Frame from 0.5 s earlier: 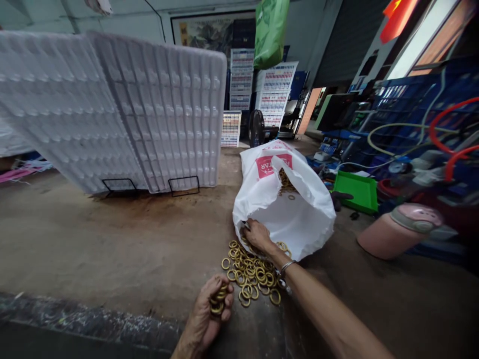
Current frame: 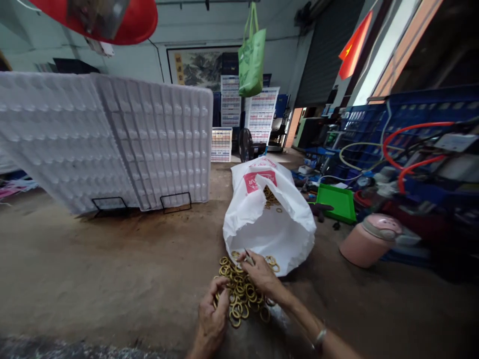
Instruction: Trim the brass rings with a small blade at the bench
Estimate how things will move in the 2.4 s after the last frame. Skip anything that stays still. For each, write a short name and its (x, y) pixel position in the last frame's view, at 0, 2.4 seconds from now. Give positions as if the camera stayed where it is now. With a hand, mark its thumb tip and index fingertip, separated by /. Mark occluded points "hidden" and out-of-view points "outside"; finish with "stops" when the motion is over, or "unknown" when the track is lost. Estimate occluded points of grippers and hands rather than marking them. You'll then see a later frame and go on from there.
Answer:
left hand: (230, 289)/(230, 284) (221, 302)/(225, 304)

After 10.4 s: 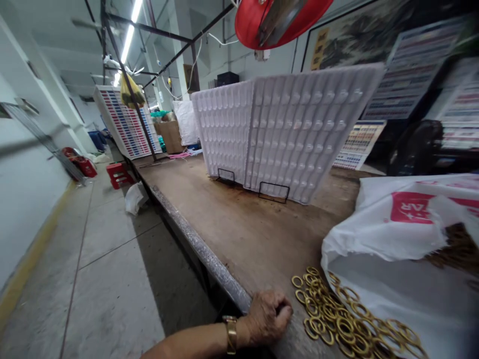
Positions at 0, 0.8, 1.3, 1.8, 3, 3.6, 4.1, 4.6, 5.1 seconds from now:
small blade with wrapped handle: hidden outside outside outside outside outside (373, 322) outside outside
pile of brass rings: (346, 321) (346, 321) (346, 321) (338, 323) (338, 329) (349, 338) (341, 318) stops
left hand: (287, 309)/(291, 313) (289, 307)/(289, 310) (302, 286)/(302, 284) (424, 341)/(431, 337) (365, 307)/(352, 301) (352, 333)/(356, 334) unknown

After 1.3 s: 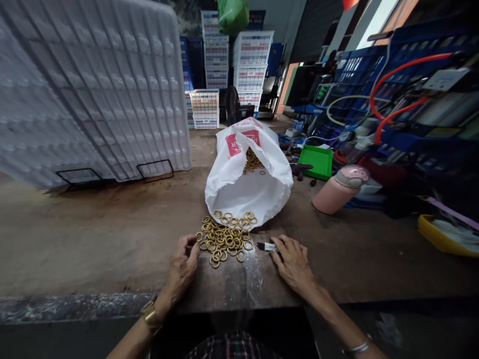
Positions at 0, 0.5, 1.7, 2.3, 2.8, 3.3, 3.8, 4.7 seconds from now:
small blade with wrapped handle: (268, 246) (273, 242) (272, 241) (258, 239) (239, 226) (256, 234) (239, 268) (240, 261)
pile of brass rings: (225, 239) (227, 243) (228, 247) (232, 248) (222, 244) stops
left hand: (198, 244)/(199, 241) (254, 217)/(256, 212) (234, 221)/(229, 223) (231, 245)/(234, 242) unknown
right hand: (275, 250)/(270, 240) (279, 247)/(273, 241) (278, 246)/(272, 241) (255, 240)/(253, 228) (246, 232)/(243, 225) (247, 229)/(247, 232) (230, 264)/(230, 264) (230, 257)/(229, 264)

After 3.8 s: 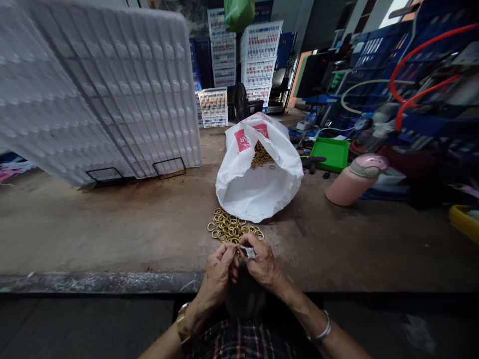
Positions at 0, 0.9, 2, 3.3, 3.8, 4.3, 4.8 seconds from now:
small blade with wrapped handle: (249, 252) (250, 247) (257, 240) (245, 244) (240, 249) (237, 256) (252, 241)
small bunch of brass rings: (237, 248) (235, 253) (230, 264) (227, 254) (229, 258) (226, 257) (224, 257)
left hand: (234, 246)/(237, 255) (233, 252)/(236, 258) (231, 261)/(233, 269) (226, 256)/(229, 255) (229, 253)/(231, 263) (228, 251)/(228, 259) (224, 256)/(227, 266)
right hand: (241, 249)/(241, 249) (241, 243)/(240, 250) (259, 244)/(251, 237) (235, 243)/(239, 252) (230, 246)/(235, 256) (241, 262)/(232, 258) (253, 245)/(248, 239)

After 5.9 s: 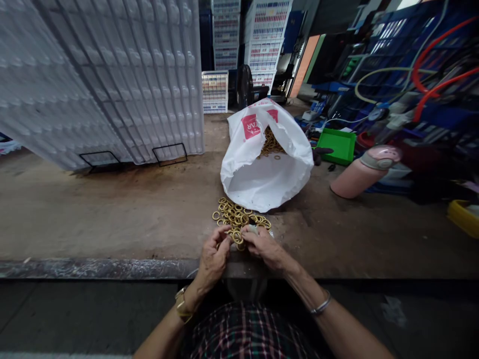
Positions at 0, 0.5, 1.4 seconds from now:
small blade with wrapped handle: (251, 229) (247, 237) (246, 239)
small bunch of brass rings: (228, 234) (235, 244) (233, 243)
left hand: (233, 237)/(231, 228) (233, 249)/(236, 243) (234, 243)/(235, 255)
right hand: (240, 235)/(243, 239) (236, 246)/(239, 249) (236, 237)/(237, 242)

